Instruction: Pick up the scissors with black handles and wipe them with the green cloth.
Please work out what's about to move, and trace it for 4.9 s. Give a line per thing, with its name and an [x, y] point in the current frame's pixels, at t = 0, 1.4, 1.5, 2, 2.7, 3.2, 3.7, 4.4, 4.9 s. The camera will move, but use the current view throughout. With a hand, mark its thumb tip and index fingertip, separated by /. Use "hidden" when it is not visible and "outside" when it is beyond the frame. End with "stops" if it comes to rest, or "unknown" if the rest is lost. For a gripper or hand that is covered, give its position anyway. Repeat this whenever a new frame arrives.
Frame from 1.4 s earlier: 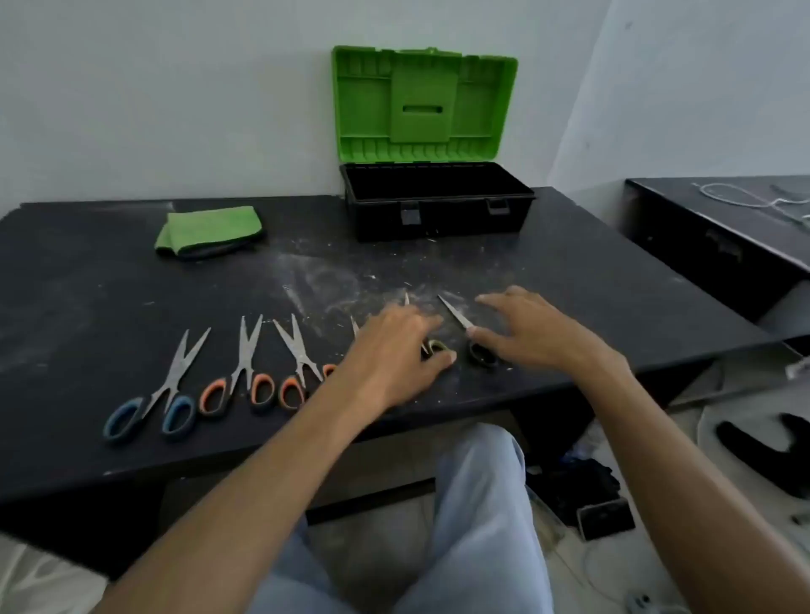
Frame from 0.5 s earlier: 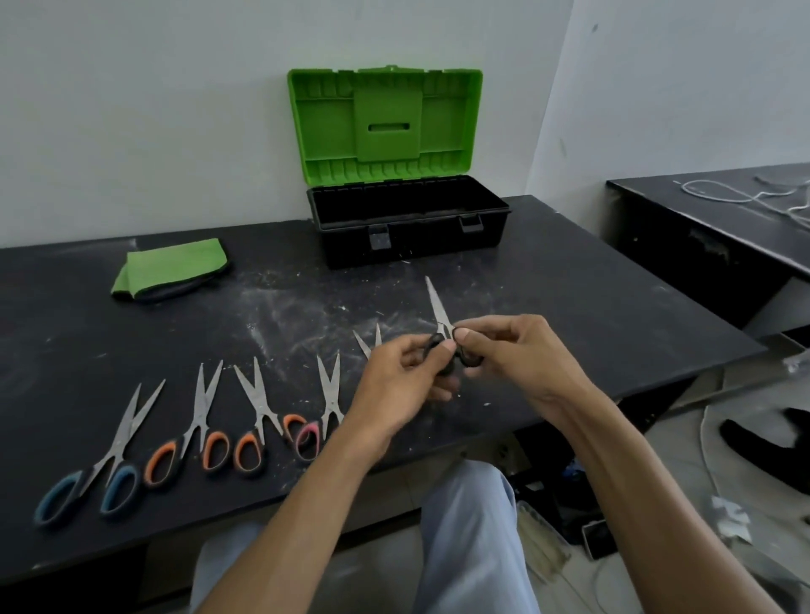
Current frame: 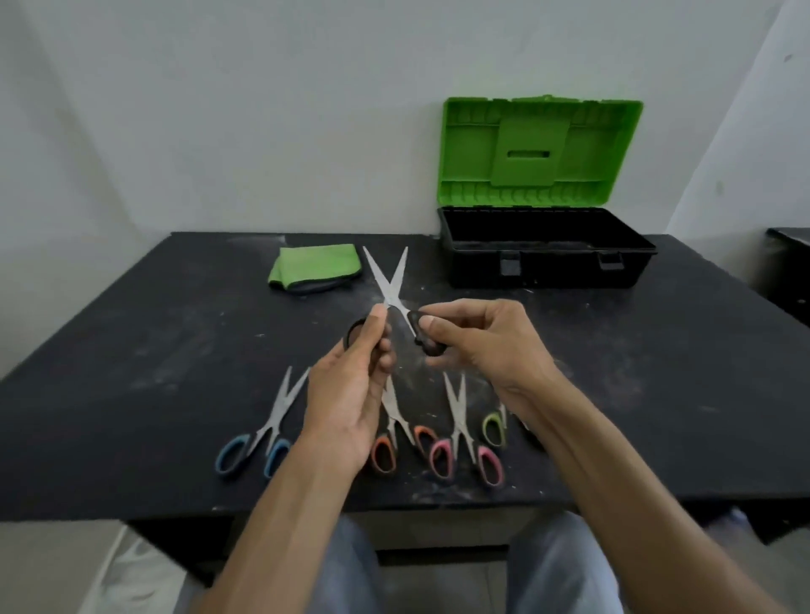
black-handled scissors: [391, 299] [227, 303] [238, 306] [280, 308] [374, 326] [384, 313] [437, 356] [529, 330] [457, 420]
green cloth: [315, 266] [312, 294] [320, 295] [394, 287] [536, 301] [447, 393] [516, 440] [575, 396] [572, 526]
left hand: [388, 313]/[394, 320] [237, 308]/[239, 308] [248, 310]/[250, 311] [291, 304]/[297, 309] [372, 308]/[391, 308] [382, 298]/[405, 299] [454, 371]/[456, 372] [531, 346]/[538, 343] [460, 413]/[472, 411]
right hand: [425, 328]/[420, 322] [325, 269]/[332, 281] [336, 259]/[343, 272] [401, 249]/[426, 267] [518, 243]/[539, 293] [464, 324]/[441, 347] [488, 359]/[474, 371] [550, 324]/[558, 392] [528, 396]/[499, 428]

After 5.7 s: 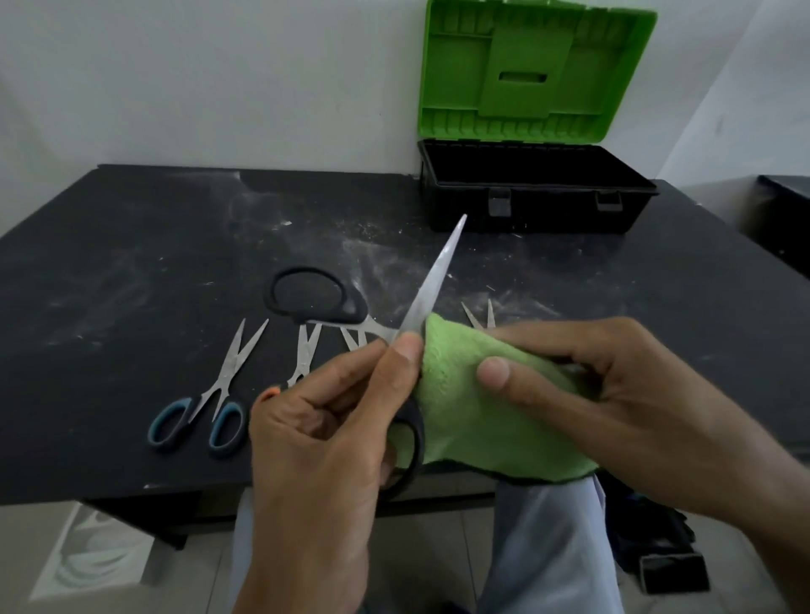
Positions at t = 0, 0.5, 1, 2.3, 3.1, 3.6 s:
black-handled scissors: [402, 339] [398, 340] [413, 325] [394, 319] [401, 346] [422, 354]
green cloth: [496, 411] [528, 440] [524, 418] [505, 412] [529, 416] [534, 420]
left hand: [419, 350]/[432, 340] [417, 346]/[434, 338] [440, 338]/[449, 332] [415, 330]/[428, 322] [421, 349]/[433, 358] [451, 374]/[455, 366]
right hand: [483, 355]/[450, 370] [501, 346]/[472, 365] [485, 340]/[462, 351] [464, 336]/[446, 360] [505, 353]/[479, 365] [513, 359]/[487, 365]

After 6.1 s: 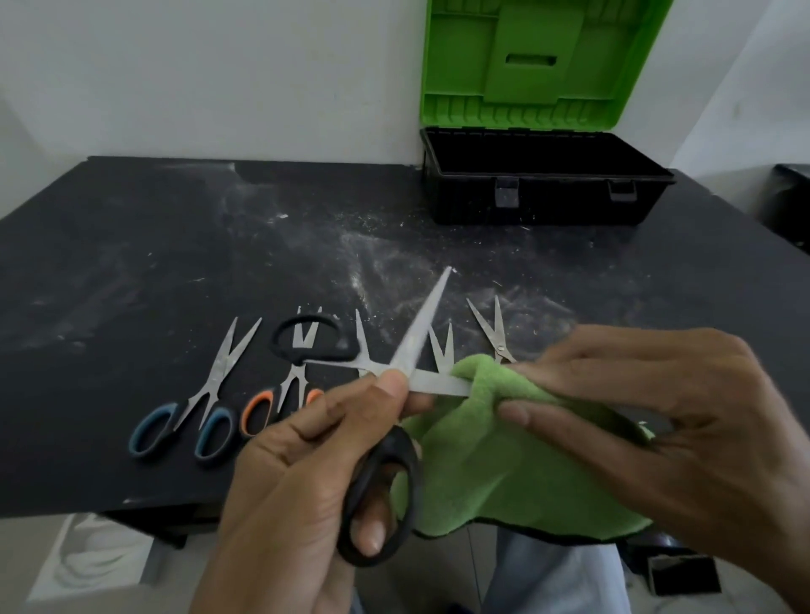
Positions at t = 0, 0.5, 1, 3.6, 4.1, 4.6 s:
black-handled scissors: hidden hidden hidden hidden [377, 368] [397, 386]
green cloth: hidden hidden hidden [547, 492] [546, 494] [578, 432]

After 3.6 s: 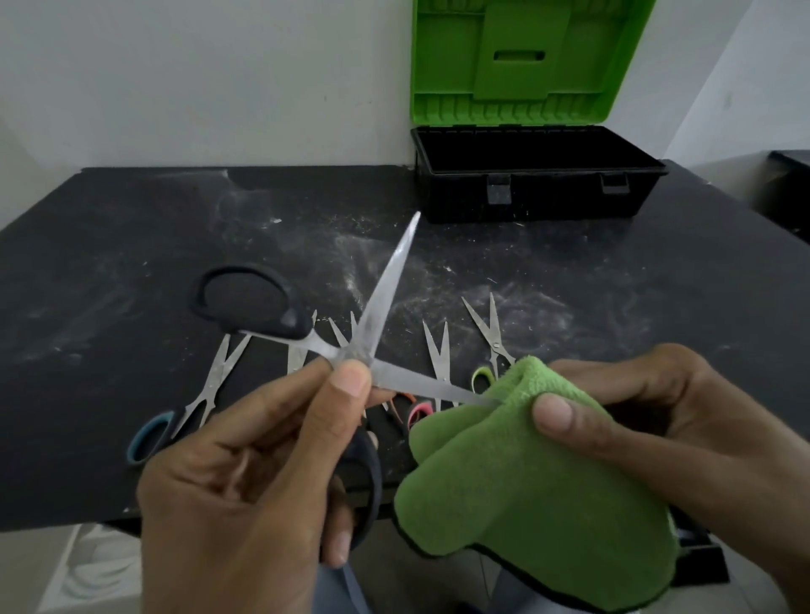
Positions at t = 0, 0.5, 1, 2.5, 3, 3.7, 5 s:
black-handled scissors: hidden [362, 369] [379, 386] [434, 414] [414, 404] [417, 427] [420, 395]
green cloth: [538, 487] [537, 489] [564, 426] [533, 468] [543, 478] [516, 493] [520, 478]
right hand: [543, 399]/[498, 423] [514, 393]/[503, 431] [611, 349]/[546, 381] [540, 396]/[488, 423] [506, 378]/[486, 395] [484, 404]/[465, 422] [450, 373]/[457, 415]

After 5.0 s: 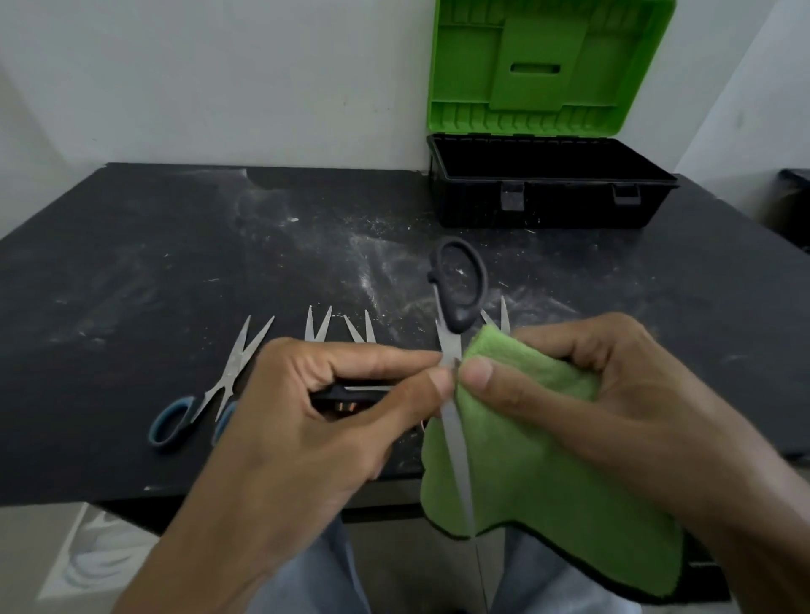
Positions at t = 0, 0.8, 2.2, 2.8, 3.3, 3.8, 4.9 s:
black-handled scissors: [448, 377] [444, 394] [438, 366] [441, 376] [433, 361] [447, 359] [408, 358]
green cloth: [538, 462] [509, 470] [527, 434] [522, 445] [540, 425] [506, 420] [551, 432]
left hand: [466, 392]/[476, 365] [469, 414]/[481, 396] [474, 394]/[473, 364] [455, 395]/[468, 371] [470, 377]/[469, 359] [504, 396]/[489, 366] [422, 375]/[434, 349]
right hand: [475, 359]/[476, 405] [455, 360]/[463, 414] [490, 320]/[482, 363] [497, 335]/[489, 380] [501, 312]/[493, 361] [455, 306]/[460, 361] [525, 356]/[499, 382]

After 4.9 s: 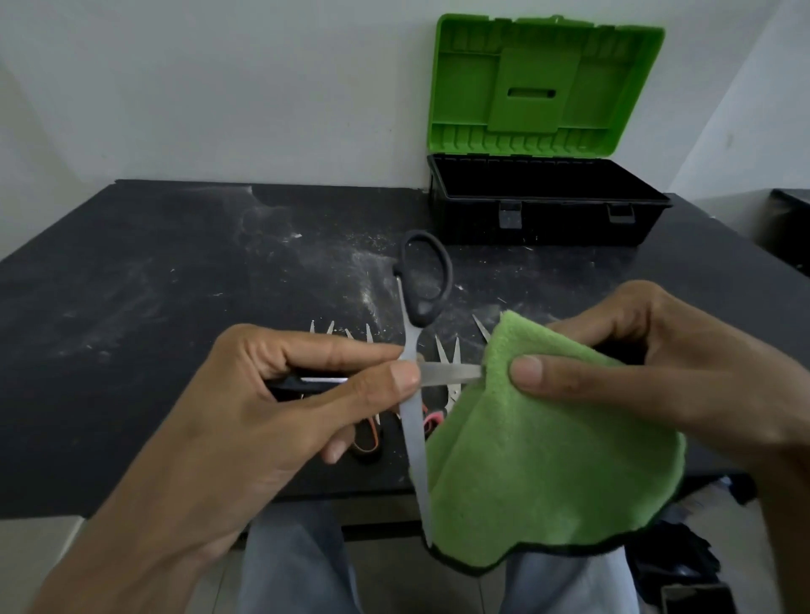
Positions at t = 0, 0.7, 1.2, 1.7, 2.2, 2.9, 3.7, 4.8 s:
black-handled scissors: [410, 373] [405, 366] [377, 371] [426, 388] [406, 356] [417, 368] [382, 374] [391, 380]
green cloth: [547, 446] [516, 435] [535, 438] [495, 457] [531, 429] [499, 433] [542, 443] [556, 415]
left hand: [423, 390]/[434, 365] [435, 380]/[426, 360] [396, 401]/[397, 378] [447, 412]/[448, 386] [443, 372]/[437, 348] [441, 389]/[438, 375] [404, 402]/[399, 385] [409, 392]/[414, 368]
right hand: [521, 372]/[497, 398] [515, 364]/[482, 381] [517, 365]/[498, 383] [479, 383]/[463, 402] [513, 359]/[497, 371] [474, 361]/[450, 378] [538, 369]/[509, 385] [572, 356]/[528, 362]

